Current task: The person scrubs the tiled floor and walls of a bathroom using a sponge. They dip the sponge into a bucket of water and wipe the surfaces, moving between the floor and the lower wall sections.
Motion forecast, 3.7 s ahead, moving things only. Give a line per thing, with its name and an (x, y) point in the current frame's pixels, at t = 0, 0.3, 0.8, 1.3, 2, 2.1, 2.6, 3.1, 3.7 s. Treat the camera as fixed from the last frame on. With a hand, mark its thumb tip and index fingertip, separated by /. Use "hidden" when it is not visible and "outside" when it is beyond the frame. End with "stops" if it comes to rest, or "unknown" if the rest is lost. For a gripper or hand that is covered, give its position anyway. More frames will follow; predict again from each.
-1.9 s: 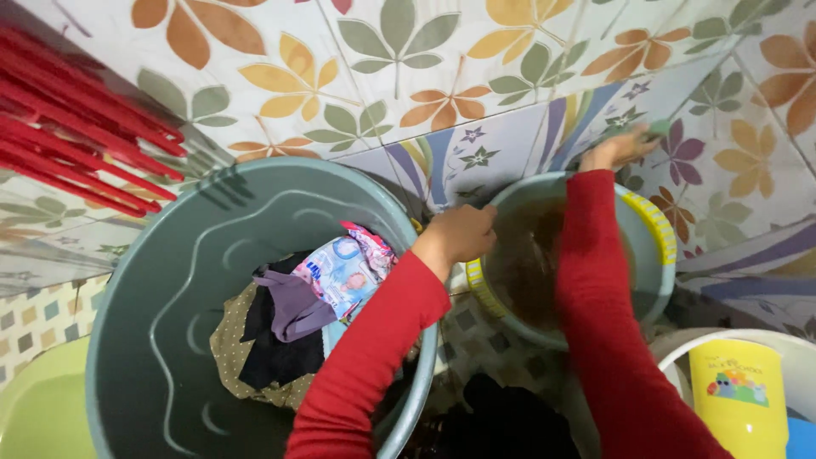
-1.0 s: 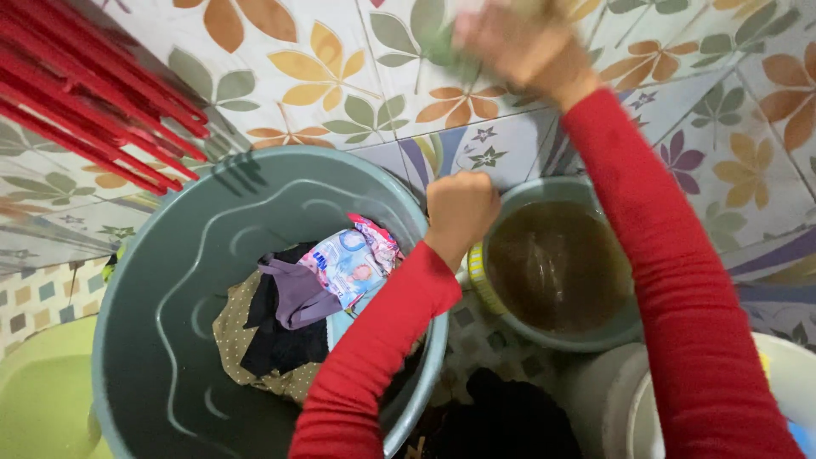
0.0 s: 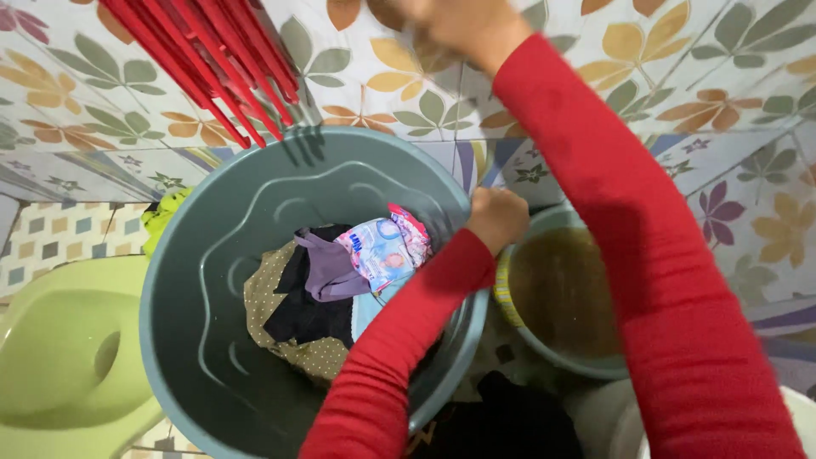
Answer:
green scouring pad: (433, 136) (432, 142) (501, 196) (505, 150) (610, 106) (651, 90) (613, 193) (678, 179) (781, 158)
right hand: (401, 32)/(363, 13) (474, 154)/(443, 145) (520, 217)/(499, 211) (546, 159)/(515, 154) (621, 132)/(610, 117) (635, 123)/(639, 102) (615, 176)/(629, 179) (778, 79)/(806, 71) (755, 149)/(780, 151)

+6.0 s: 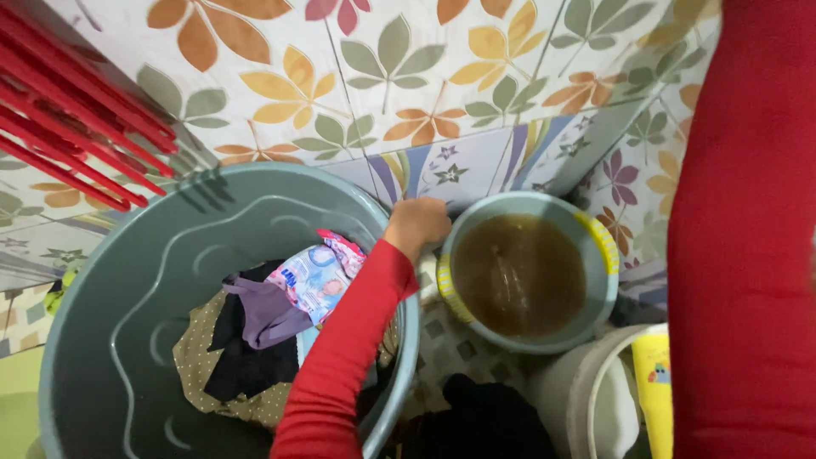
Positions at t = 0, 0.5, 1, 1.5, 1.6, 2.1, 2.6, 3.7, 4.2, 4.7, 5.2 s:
green scouring pad: hidden hidden (394, 44) (441, 150) (446, 163) hidden hidden (510, 414) (486, 453) (449, 439) (521, 365)
left hand: (438, 221)/(437, 220) (434, 221)/(432, 216) (435, 222)/(435, 219) (436, 218)/(431, 213) (438, 218)/(433, 214) (449, 226)/(446, 209) (281, 357)/(261, 308) outside/(397, 447) (452, 415)/(460, 393) (446, 421)/(454, 401) (449, 418)/(448, 405)

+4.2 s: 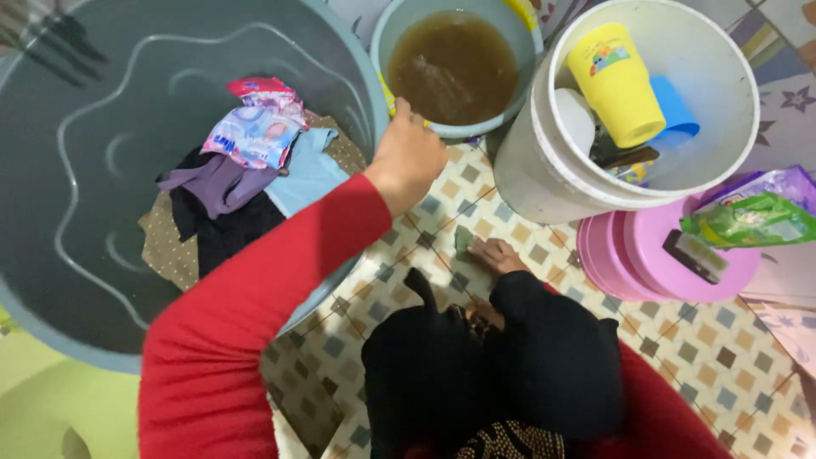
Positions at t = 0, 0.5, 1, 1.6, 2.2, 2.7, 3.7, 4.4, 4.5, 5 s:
green scouring pad: (465, 242) (432, 249) (473, 158) hidden hidden (419, 252) (470, 312) (465, 312) (485, 316) (644, 350)
left hand: (428, 162)/(429, 144) (424, 170)/(426, 154) (426, 166)/(421, 158) (432, 178)/(427, 155) (422, 161)/(422, 159) (432, 170)/(432, 158) (456, 190)/(459, 180) (459, 212)/(465, 193) (461, 215)/(468, 195) (470, 223)/(473, 197)
right hand: (494, 261)/(473, 243) (447, 267)/(434, 252) (468, 177)/(466, 158) (412, 175)/(405, 159) (433, 251)/(420, 243) (439, 257)/(429, 252) (496, 333)/(487, 313) (481, 332)/(479, 316) (495, 336)/(490, 320) (620, 367)/(630, 351)

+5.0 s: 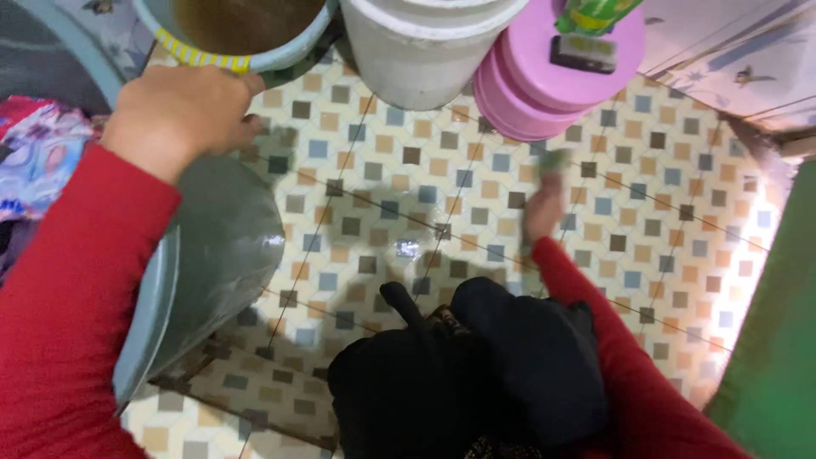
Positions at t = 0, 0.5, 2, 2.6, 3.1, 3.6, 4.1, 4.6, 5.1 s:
green scouring pad: (552, 166) (465, 159) (436, 144) (408, 209) (415, 198) (440, 151) (409, 205) (411, 193) (449, 130)
left hand: (257, 128)/(248, 94) (243, 127)/(238, 97) (405, 226)/(393, 195) (392, 223)/(386, 194) stops
right hand: (538, 194)/(541, 174) (484, 183)/(477, 167) (450, 173)/(440, 159) (432, 220)/(417, 210) (437, 224)/(422, 210) (454, 179)/(443, 161) (436, 222)/(422, 202) (432, 217)/(424, 196) (461, 161)/(449, 144)

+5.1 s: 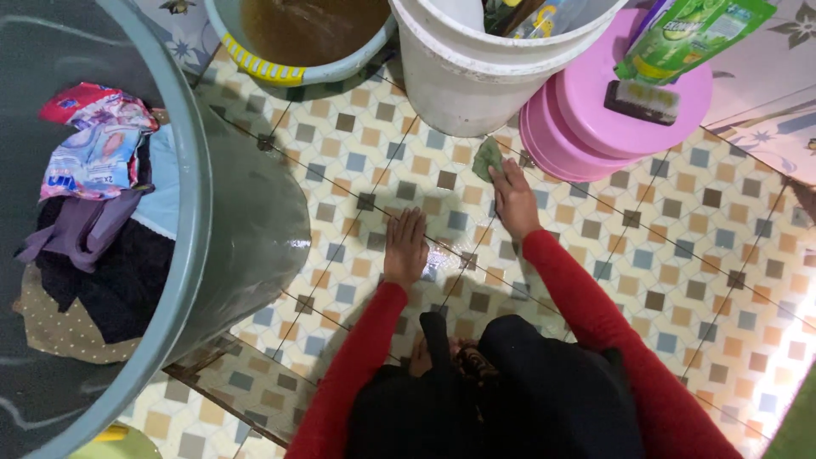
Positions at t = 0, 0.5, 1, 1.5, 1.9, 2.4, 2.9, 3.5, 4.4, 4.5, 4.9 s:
green scouring pad: (488, 159) (454, 239) (475, 223) (464, 185) (371, 279) (398, 169) (386, 229) (410, 259) (484, 226) (549, 203) (521, 217)
left hand: (421, 241)/(420, 216) (421, 241)/(421, 216) (417, 241)/(417, 215) (380, 253)/(369, 227) (354, 261)/(339, 236) (350, 261)/(340, 234) (350, 259)/(337, 232) (374, 253)/(355, 226) (416, 251)/(404, 221) stops
right hand: (497, 190)/(487, 173) (483, 256)/(468, 248) (490, 256)/(484, 239) (479, 209)/(472, 197) (397, 290)/(385, 279) (414, 199)/(398, 183) (406, 234)/(393, 216) (435, 275)/(422, 255) (513, 252)/(502, 233) (560, 230)/(553, 216) (524, 247)/(523, 227)

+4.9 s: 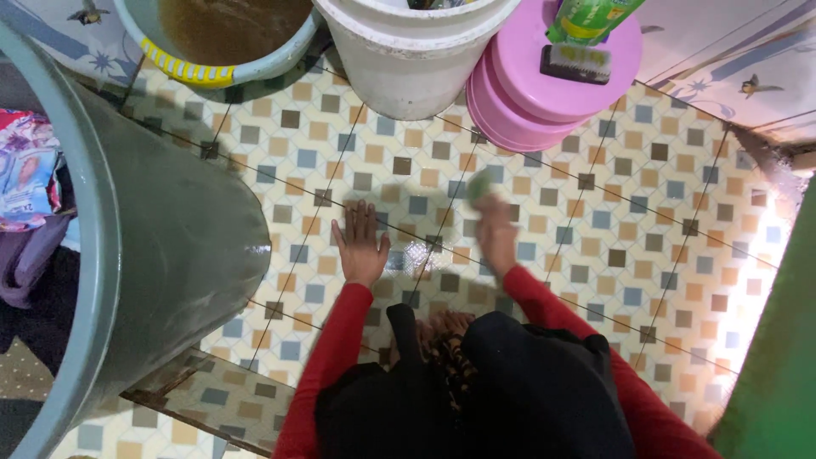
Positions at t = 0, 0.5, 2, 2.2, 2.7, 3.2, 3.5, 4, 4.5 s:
green scouring pad: (479, 189) (458, 147) (456, 146) (410, 208) (444, 148) (422, 207) (437, 192) (448, 194) (421, 199)
right hand: (486, 219)/(483, 199) (467, 175)/(457, 155) (462, 171)/(458, 148) (430, 226)/(417, 208) (454, 172)/(444, 149) (435, 225)/(421, 210) (448, 210)/(455, 183) (480, 210)/(477, 195) (436, 208)/(425, 195)

